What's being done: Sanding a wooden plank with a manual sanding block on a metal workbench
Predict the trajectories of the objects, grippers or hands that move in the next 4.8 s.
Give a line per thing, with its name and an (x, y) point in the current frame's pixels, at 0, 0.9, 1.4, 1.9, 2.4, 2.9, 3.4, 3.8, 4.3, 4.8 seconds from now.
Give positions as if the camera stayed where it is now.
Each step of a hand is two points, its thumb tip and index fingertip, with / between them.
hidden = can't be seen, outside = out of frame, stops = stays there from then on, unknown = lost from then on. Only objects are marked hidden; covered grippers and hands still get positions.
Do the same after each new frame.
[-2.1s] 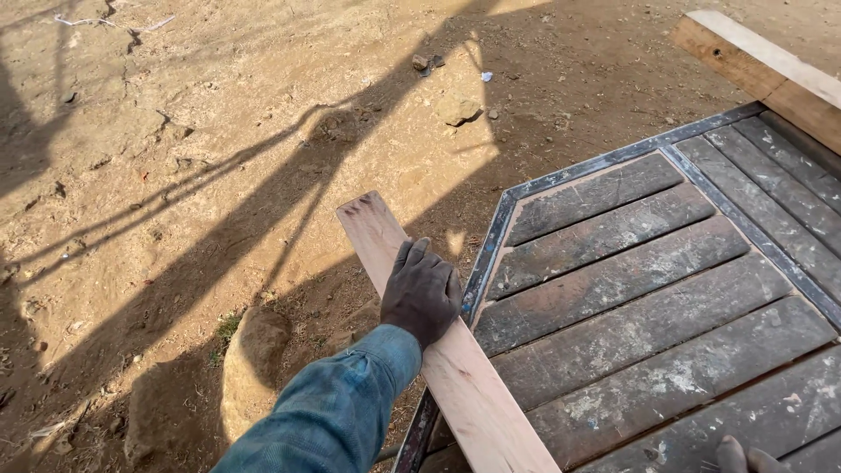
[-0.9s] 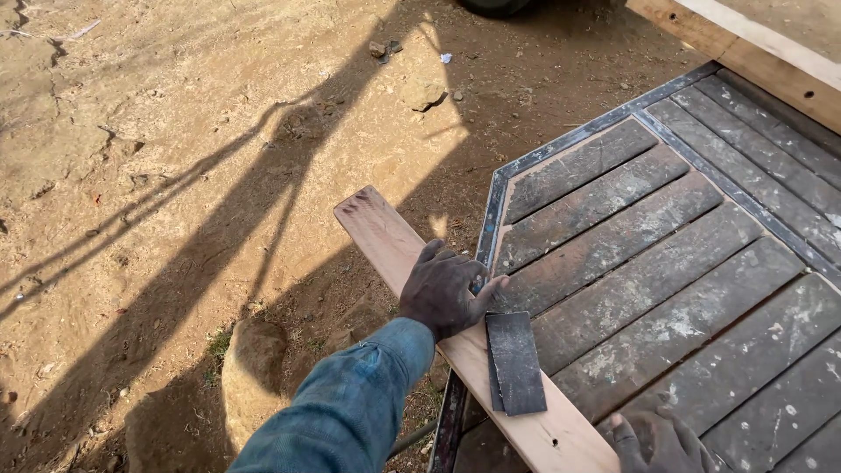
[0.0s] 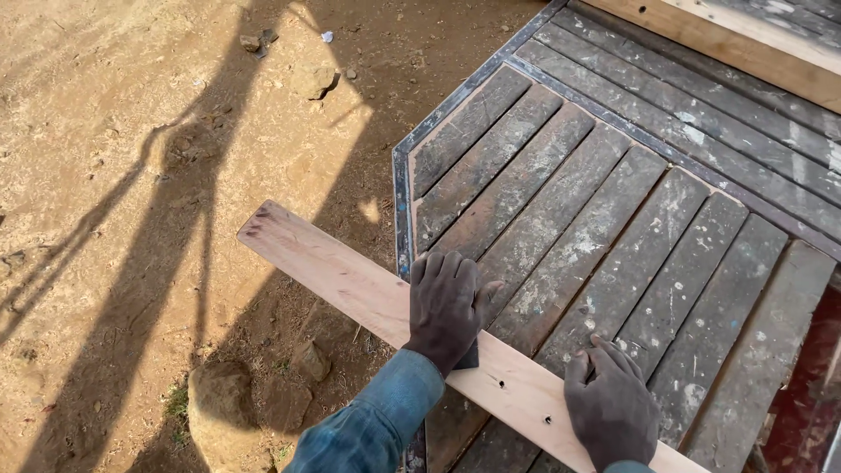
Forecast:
pale wooden plank: (484, 374) (488, 373) (469, 362) (466, 364) (460, 370) (471, 372) (469, 365) (466, 351) (473, 357) (475, 361)
dark sanding block: (455, 328) (466, 313) (337, 248) (412, 277) (489, 324) (462, 303) (425, 295) (380, 263) (414, 290) (414, 289)
left hand: (501, 279)/(471, 286) (517, 277)/(488, 294) (379, 211)/(360, 227) (459, 250)/(441, 260) (544, 310)/(516, 310) (522, 287)/(493, 296) (473, 283)/(446, 293) (427, 232)/(406, 244) (468, 259)/(445, 274) (468, 256)/(443, 273)
right hand: (580, 354)/(586, 348) (582, 352)/(582, 352) (582, 352)/(585, 345) (584, 355)/(589, 344) (582, 363)/(577, 358) (584, 361)/(575, 360) (594, 361)/(578, 363) (591, 343)/(576, 354) (585, 353)/(588, 344) (582, 352)/(584, 349)

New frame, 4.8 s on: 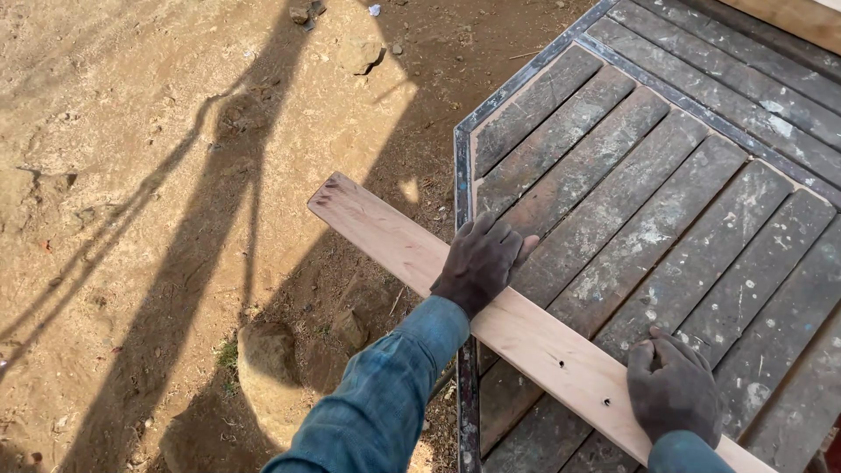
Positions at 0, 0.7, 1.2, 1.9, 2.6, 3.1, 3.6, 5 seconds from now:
pale wooden plank: (528, 342) (521, 342) (534, 349) (526, 349) (507, 352) (509, 345) (507, 353) (516, 354)
dark sanding block: (481, 267) (481, 261) (518, 275) (480, 243) (349, 160) (332, 155) (353, 193) (325, 161)
left hand: (538, 237)/(510, 253) (542, 245)/(511, 253) (581, 256)/(555, 263) (552, 221)/(523, 232) (401, 126)/(383, 146) (380, 124)/(364, 144) (389, 147)/(371, 166) (369, 132)/(351, 154)
right hand: (645, 341)/(643, 339) (643, 345)/(644, 339) (651, 346)/(639, 363) (649, 353)/(632, 355) (656, 359)/(642, 368) (656, 363)/(651, 353) (652, 353)/(635, 366) (652, 353)/(638, 363)

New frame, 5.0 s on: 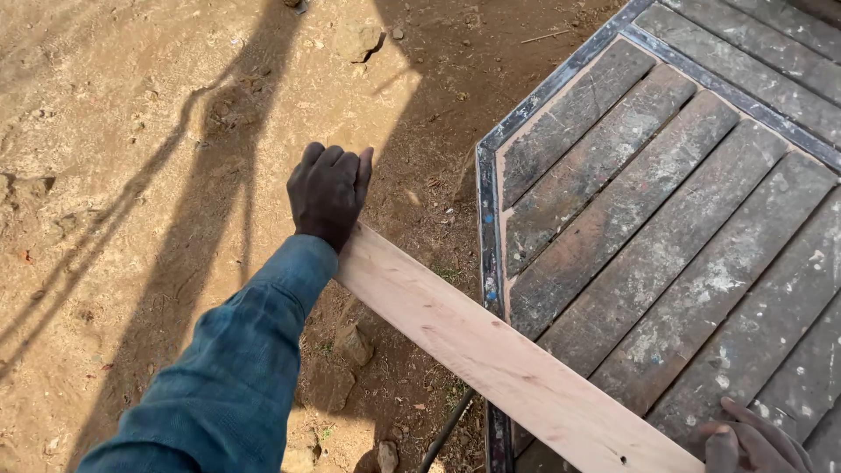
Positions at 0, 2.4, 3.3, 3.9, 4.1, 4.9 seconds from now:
pale wooden plank: (552, 407) (560, 408) (567, 410) (568, 405) (565, 410) (586, 424)
dark sanding block: (328, 197) (453, 269) (478, 296) (462, 284) (478, 302) (563, 392)
left hand: (380, 161)/(359, 185) (498, 232)/(473, 251) (526, 256)/(501, 269) (526, 262)/(497, 277) (540, 276)/(507, 292) (636, 369)/(596, 379)
right hand: (721, 421)/(701, 427) (728, 424)/(701, 430) (733, 436)/(703, 430) (730, 436)/(695, 425) (721, 436)/(694, 426) (733, 440)/(699, 428)

